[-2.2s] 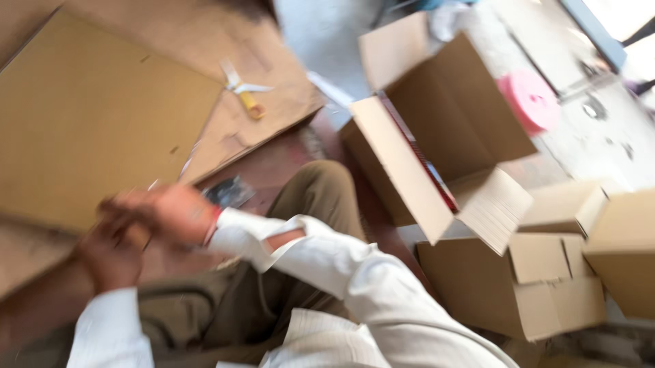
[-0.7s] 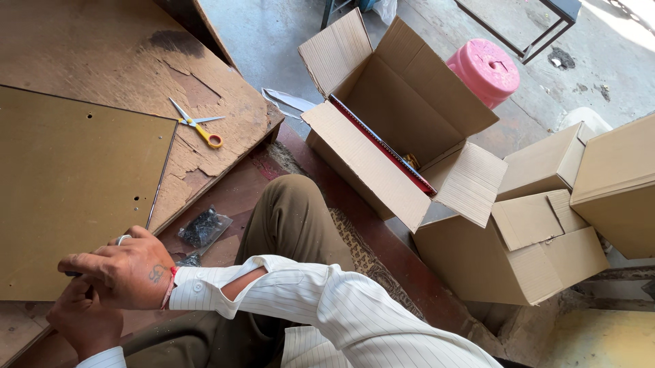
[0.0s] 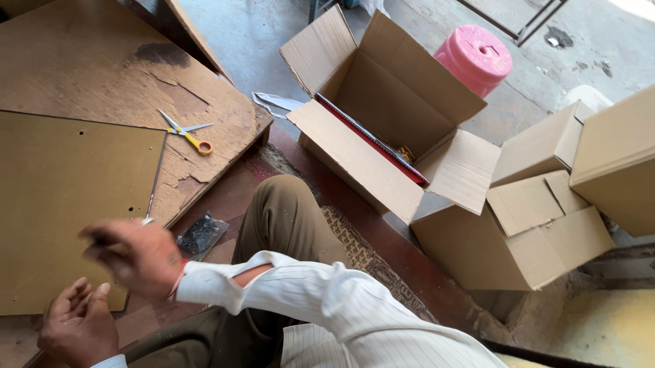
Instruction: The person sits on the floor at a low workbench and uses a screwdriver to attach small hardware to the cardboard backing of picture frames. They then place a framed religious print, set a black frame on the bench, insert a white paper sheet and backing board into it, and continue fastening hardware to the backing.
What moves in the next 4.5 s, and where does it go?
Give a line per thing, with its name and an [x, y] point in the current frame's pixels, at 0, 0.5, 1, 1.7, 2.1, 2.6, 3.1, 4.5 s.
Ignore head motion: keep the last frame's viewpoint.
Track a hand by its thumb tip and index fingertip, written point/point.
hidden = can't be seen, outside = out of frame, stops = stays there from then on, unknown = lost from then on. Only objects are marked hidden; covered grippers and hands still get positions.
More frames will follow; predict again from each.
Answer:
picture frame with brown backing board: [63, 213] [68, 213] [54, 209] [74, 197] [95, 215] [74, 216] stops
black-handled screwdriver: [100, 241] [162, 266] [162, 248] [209, 154] [196, 150] [181, 184] [179, 187] [173, 223]
left hand: [104, 281]/[88, 278] [112, 280]/[89, 285] [62, 285]/[23, 295] [128, 253]/[135, 252] [170, 252]/[170, 255] [201, 268]/[201, 271] [200, 274]/[201, 273] [146, 241]/[151, 240]
right hand: [91, 256]/[96, 241] [138, 277]/[152, 261] [142, 263]/[141, 251] [210, 172]/[202, 165] [184, 158]/[178, 149] [167, 195]/[165, 185] [168, 198]/[165, 189] [164, 243]/[151, 238]

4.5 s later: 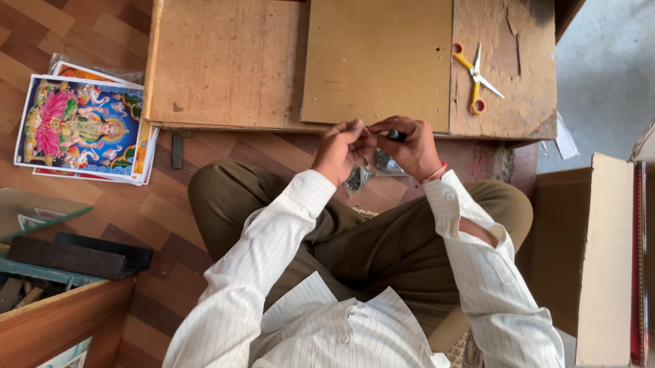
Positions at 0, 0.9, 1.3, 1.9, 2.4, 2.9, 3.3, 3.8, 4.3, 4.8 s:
black-handled screwdriver: [395, 135] [403, 115] [394, 121] [390, 126] [412, 114] [428, 107] [425, 92] [402, 95] [400, 100] [401, 101]
left hand: [358, 127]/[361, 129] [366, 112]/[369, 111] [365, 116]/[368, 115] [370, 115]/[369, 116] [378, 112]/[372, 111] [372, 114]/[372, 114] [372, 112]/[369, 114] [372, 112]/[372, 114] stops
right hand: [375, 141]/[373, 130] [397, 117]/[393, 112] [391, 124]/[389, 117] [390, 131]/[383, 120] [399, 119]/[397, 113] [412, 103]/[411, 101] [427, 84]/[446, 56] [400, 88]/[408, 61] [396, 94]/[405, 73] [399, 98]/[404, 68]

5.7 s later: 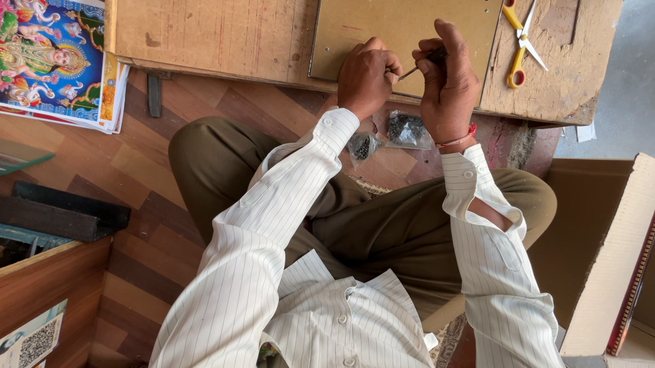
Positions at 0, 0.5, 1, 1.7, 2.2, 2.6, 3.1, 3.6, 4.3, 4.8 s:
left hand: [392, 73]/[393, 77] [393, 74]/[397, 76] [393, 75]/[398, 76] [415, 72]/[418, 69] [414, 71]/[416, 67] [413, 74]/[412, 67] [415, 72]/[416, 65] [418, 73]/[411, 71] stops
right hand: [430, 58]/[439, 25] [414, 59]/[434, 36] [424, 59]/[435, 26] [418, 55]/[435, 18] [422, 52]/[437, 33] [416, 49]/[433, 42] [409, 48]/[423, 39] [419, 53]/[428, 45] stops

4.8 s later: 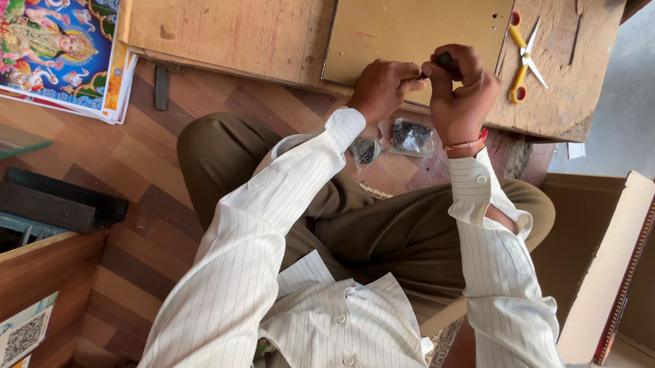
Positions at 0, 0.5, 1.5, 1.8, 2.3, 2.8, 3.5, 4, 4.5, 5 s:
right hand: [429, 62]/[440, 55] [437, 63]/[435, 43] [430, 64]/[447, 63] [437, 63]/[442, 45] [438, 59]/[451, 56] [436, 63]/[435, 53] [431, 63]/[442, 42] [433, 65]/[444, 45] [434, 66]/[441, 56] [433, 67]/[445, 67]

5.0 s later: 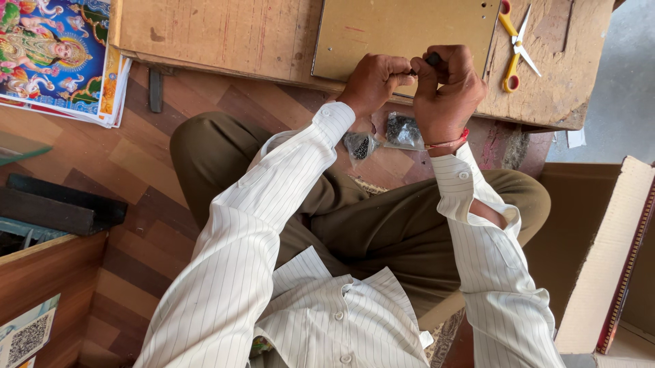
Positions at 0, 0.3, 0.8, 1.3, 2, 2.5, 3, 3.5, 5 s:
picture frame with brown backing board: [406, 33] [406, 33] outside [470, 49] [471, 188] [347, 124] [367, 45] [405, 10] [399, 38]
black-handled screwdriver: [427, 62] [447, 62] [400, 127] [505, 126] hidden hidden [528, 13] [504, 105] [412, 98]
left hand: [412, 79]/[414, 73] [408, 68]/[413, 52] [340, 50]/[331, 45] [301, 28]/[330, 53] [326, 65]/[349, 72] [235, 98]/[250, 91] [323, 109]/[311, 106] [373, 91]/[376, 95] [350, 155]/[354, 153]
right hand: [423, 59]/[434, 58] [462, 52]/[471, 50] [412, 88]/[404, 96] [502, 100]/[503, 102] [614, 188]/[584, 157] [471, 96]/[470, 97] outside [507, 71]/[494, 72] [406, 97]/[415, 97]

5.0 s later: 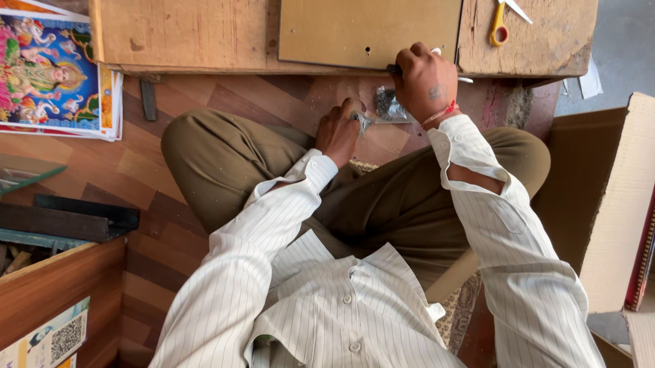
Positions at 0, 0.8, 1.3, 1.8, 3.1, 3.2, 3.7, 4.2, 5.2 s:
black-handled screwdriver: [399, 70] [420, 59] [394, 94] [403, 66] [395, 60] [407, 55] [459, 32] [431, 32] [419, 33]
left hand: [347, 138]/[350, 136] [361, 153]/[360, 156] [361, 89]/[366, 92] [369, 73]/[366, 71] [363, 56]/[365, 57] [367, 57]/[366, 57] [373, 54]/[367, 57] [363, 50]/[363, 55] [367, 53]/[366, 53]
right hand: [392, 69]/[402, 68] [401, 60]/[412, 61] [379, 97]/[376, 85] [393, 69]/[388, 64] [391, 61]/[386, 54] [394, 59]/[391, 49] [437, 19]/[440, 10] [423, 15]/[423, 4] [406, 24]/[406, 21]

